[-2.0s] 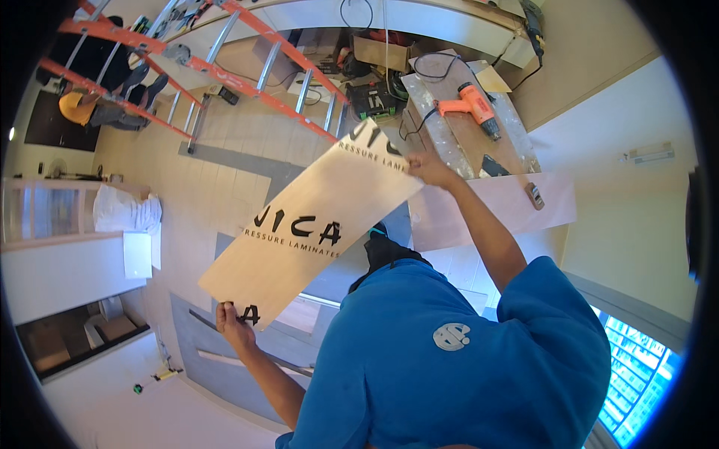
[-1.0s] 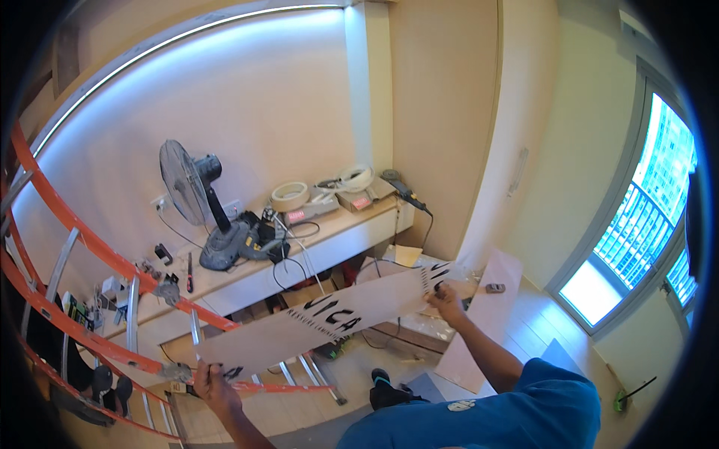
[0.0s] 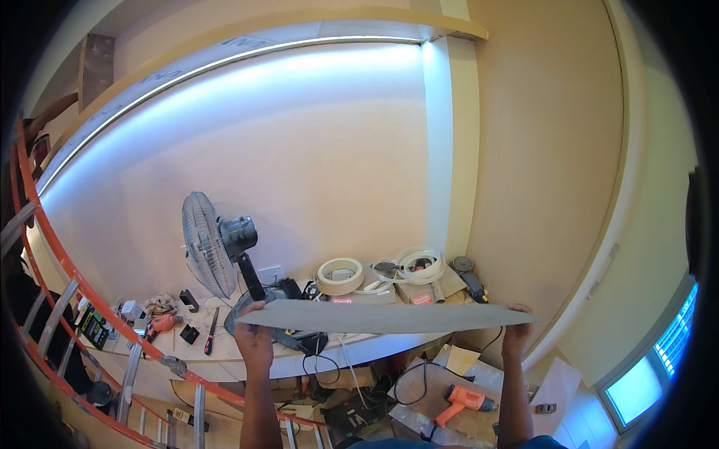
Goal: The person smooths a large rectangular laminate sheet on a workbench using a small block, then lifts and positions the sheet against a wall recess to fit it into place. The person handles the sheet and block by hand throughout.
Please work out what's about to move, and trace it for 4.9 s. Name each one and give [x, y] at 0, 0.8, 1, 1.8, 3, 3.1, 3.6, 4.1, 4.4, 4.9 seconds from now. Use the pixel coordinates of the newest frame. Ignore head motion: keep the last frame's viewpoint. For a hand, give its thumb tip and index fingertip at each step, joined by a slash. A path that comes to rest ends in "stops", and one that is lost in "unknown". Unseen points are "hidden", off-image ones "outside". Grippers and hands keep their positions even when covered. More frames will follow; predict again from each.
printed wood-grain laminate sheet: [384, 318] [383, 211] [371, 181] [398, 53] [402, 21] [404, 23] [398, 21] [393, 21] [394, 23] [405, 18]
left hand: [267, 314]/[261, 304] [280, 230]/[275, 226] [277, 208]/[273, 205] [308, 78]/[307, 74] [311, 24]/[307, 22] [315, 28]/[310, 25] [322, 17]/[317, 12] [314, 13]/[306, 9] stops
right hand: [506, 315]/[514, 307] [444, 226]/[444, 205] [425, 181]/[423, 168] [435, 40]/[442, 41] [438, 5]/[439, 8] [440, 7]/[441, 9] [466, 11]/[459, 12] [461, 13]/[452, 13] [449, 9]/[441, 10] [479, 18]/[462, 14]

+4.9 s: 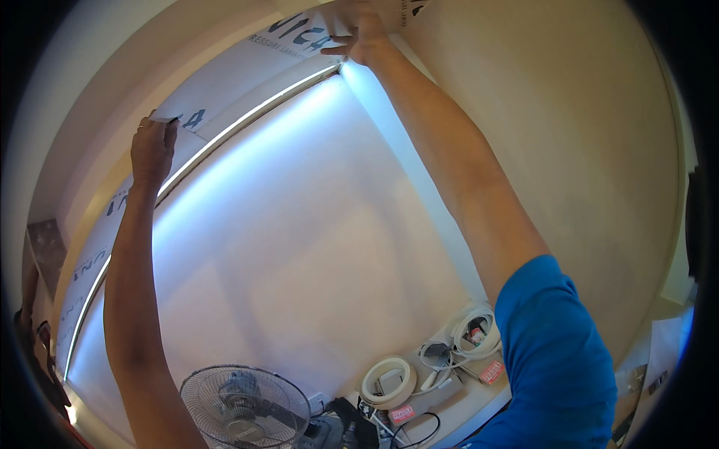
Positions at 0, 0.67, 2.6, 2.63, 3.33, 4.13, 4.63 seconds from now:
printed wood-grain laminate sheet: [286, 47] [288, 58] [271, 66] [272, 67] [263, 57] [275, 64] [281, 51]
right hand: outside/[358, 1] [409, 14]/[396, 13] [349, 32]/[356, 22] [346, 33]/[355, 23] [340, 31]/[355, 23] [368, 11]/[375, 9] [386, 7]/[390, 7]

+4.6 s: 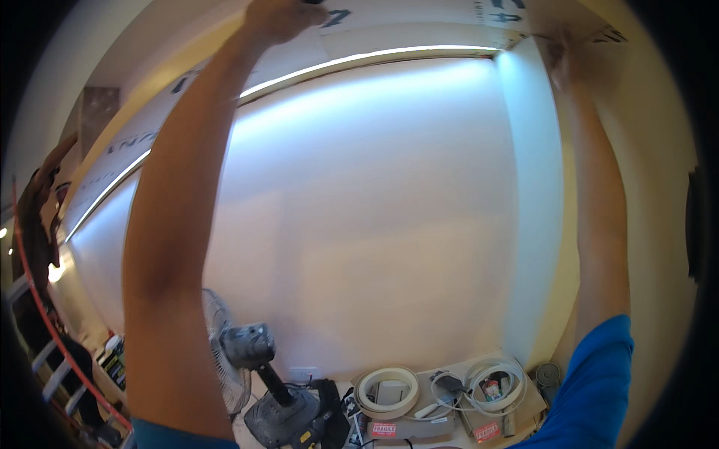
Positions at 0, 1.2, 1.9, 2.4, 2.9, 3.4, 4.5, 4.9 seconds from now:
printed wood-grain laminate sheet: [461, 11] [330, 136] [294, 59] [300, 57] [288, 63] [291, 57] [293, 61] [283, 65]
left hand: [321, 17]/[310, 14] [195, 173]/[177, 179] [188, 116]/[184, 118] [201, 111]/[196, 115] [198, 102]/[195, 110] [203, 89]/[203, 93] [228, 64]/[210, 53] [216, 63]/[210, 58]
right hand: [568, 32]/[566, 32] [512, 105]/[499, 115] [397, 7]/[416, 16] [380, 19]/[420, 19] [361, 17]/[406, 13] [350, 26]/[404, 21] [348, 28]/[381, 61] [352, 38]/[357, 53]

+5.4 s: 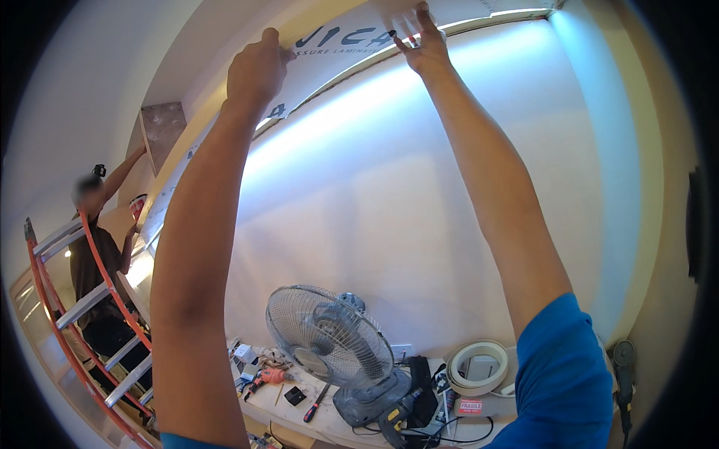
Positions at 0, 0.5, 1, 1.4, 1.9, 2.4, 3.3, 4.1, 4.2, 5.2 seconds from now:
printed wood-grain laminate sheet: [357, 40] [359, 41] [346, 51] [345, 64] [341, 66] [345, 58] [352, 52] [349, 64] [347, 66] [340, 65]
left hand: [285, 51]/[274, 49] [295, 51]/[278, 46] [293, 51]/[276, 47] [282, 51]/[272, 43] [282, 43]/[271, 32] [278, 56]/[272, 38] [286, 57]/[278, 39] [255, 84]/[244, 58] [253, 84]/[243, 58] [244, 86]/[241, 61]
right hand: [423, 7]/[422, 8] [430, 19]/[421, 17] [373, 38]/[366, 39] [321, 67]/[316, 72] [314, 67]/[318, 70] [321, 64]/[326, 66] [332, 62]/[331, 70] [303, 72]/[320, 72] [304, 74]/[319, 72] [297, 74]/[296, 81]

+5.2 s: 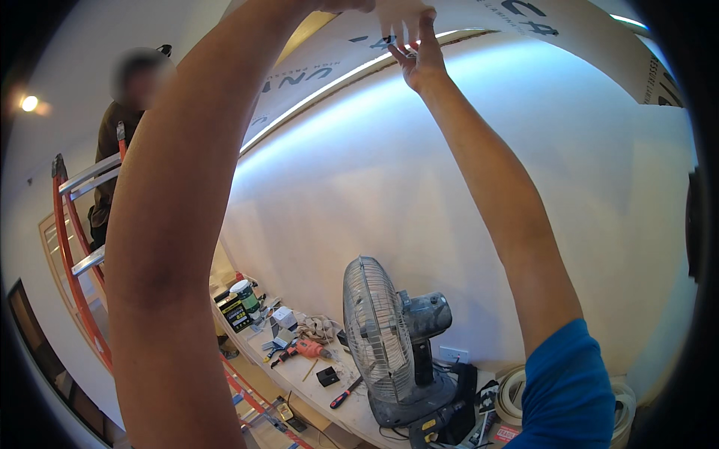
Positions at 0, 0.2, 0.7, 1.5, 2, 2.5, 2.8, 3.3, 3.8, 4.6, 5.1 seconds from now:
printed wood-grain laminate sheet: [489, 16] [500, 12] [501, 17] [520, 19] [537, 6] [542, 10] [538, 7] [541, 9] [534, 7] [522, 7] [521, 0]
left hand: [370, 4]/outside [379, 0]/outside [371, 2]/outside [388, 6]/outside [375, 6]/outside [373, 8]/outside [374, 6]/outside [376, 11]/outside [372, 13]/outside [368, 16]/outside [390, 17]/outside
right hand: [429, 13]/[418, 24] [441, 9]/[435, 23] [440, 12]/[428, 21] [466, 21]/[480, 30] [590, 8]/[598, 25] unknown

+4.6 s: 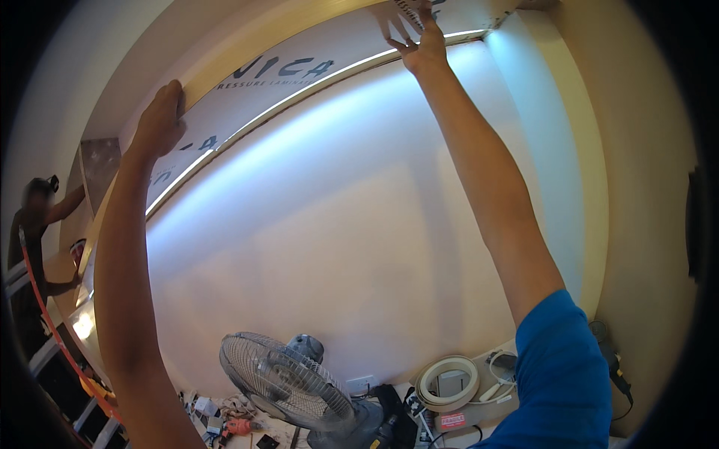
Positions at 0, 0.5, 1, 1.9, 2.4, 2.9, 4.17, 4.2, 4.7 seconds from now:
printed wood-grain laminate sheet: [303, 67] [301, 61] [306, 62] [337, 101] [495, 274] [529, 316] outside outside outside
left hand: [176, 121]/[176, 97] [192, 116]/[184, 96] [194, 114]/[180, 99] [201, 127]/[188, 99] [326, 226]/[345, 211] [414, 300]/[434, 294] outside outside outside
right hand: [423, 1]/[421, 9] [316, 31]/[357, 39] [332, 47]/[347, 58] [375, 121]/[366, 117] [544, 324]/[534, 316] [602, 342]/[595, 337] unknown

